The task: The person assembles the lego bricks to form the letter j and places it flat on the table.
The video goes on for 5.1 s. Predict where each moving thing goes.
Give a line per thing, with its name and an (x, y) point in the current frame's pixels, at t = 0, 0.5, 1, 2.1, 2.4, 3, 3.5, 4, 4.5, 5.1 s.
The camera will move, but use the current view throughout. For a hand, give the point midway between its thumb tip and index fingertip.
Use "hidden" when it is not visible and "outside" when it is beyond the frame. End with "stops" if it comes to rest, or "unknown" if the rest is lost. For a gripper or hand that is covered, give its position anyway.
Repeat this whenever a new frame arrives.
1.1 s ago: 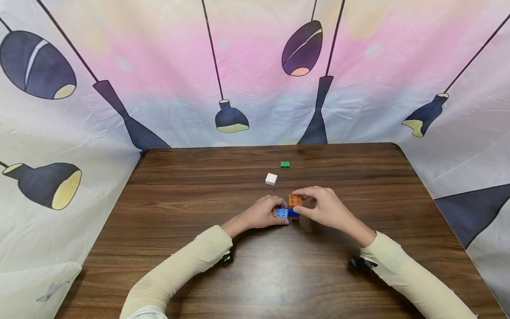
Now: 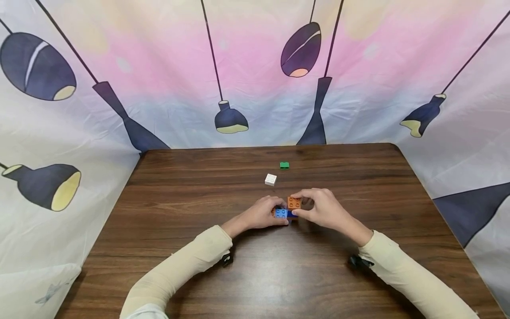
white square lego brick: (270, 179) (270, 179) (270, 179) (270, 179) (270, 179) (270, 179) (270, 179) (275, 179) (283, 178) (287, 178)
right hand: (285, 206) (285, 206) (288, 194) (277, 179) (272, 179) (267, 179) (266, 181) (270, 179) (277, 177) (281, 178)

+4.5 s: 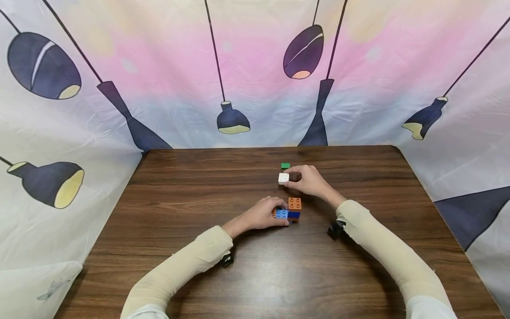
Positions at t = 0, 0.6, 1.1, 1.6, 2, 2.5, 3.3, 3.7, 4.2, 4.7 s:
white square lego brick: (284, 179) (288, 179) (292, 182) (293, 187) (295, 193) (295, 199) stops
right hand: (278, 178) (282, 179) (287, 182) (287, 188) (289, 194) (289, 200) stops

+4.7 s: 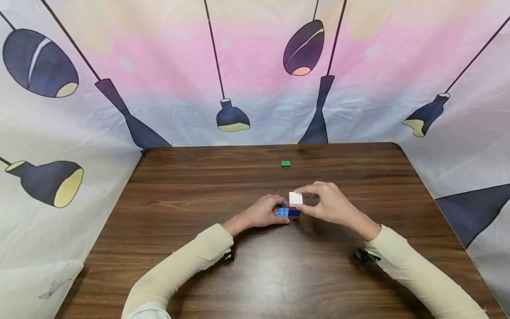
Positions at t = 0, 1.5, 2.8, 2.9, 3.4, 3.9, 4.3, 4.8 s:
orange square lego brick: (294, 207) (294, 207) (291, 183) stops
white square lego brick: (296, 198) (295, 199) (291, 175) stops
blue and orange lego assembly: (288, 212) (288, 212) (286, 203) stops
left hand: (283, 215) (268, 213) (267, 201) (268, 201) (267, 199) (267, 197) (267, 196) (271, 199)
right hand: (291, 201) (293, 199) (287, 177) (287, 176) (286, 175) (286, 177) (286, 176) (288, 161)

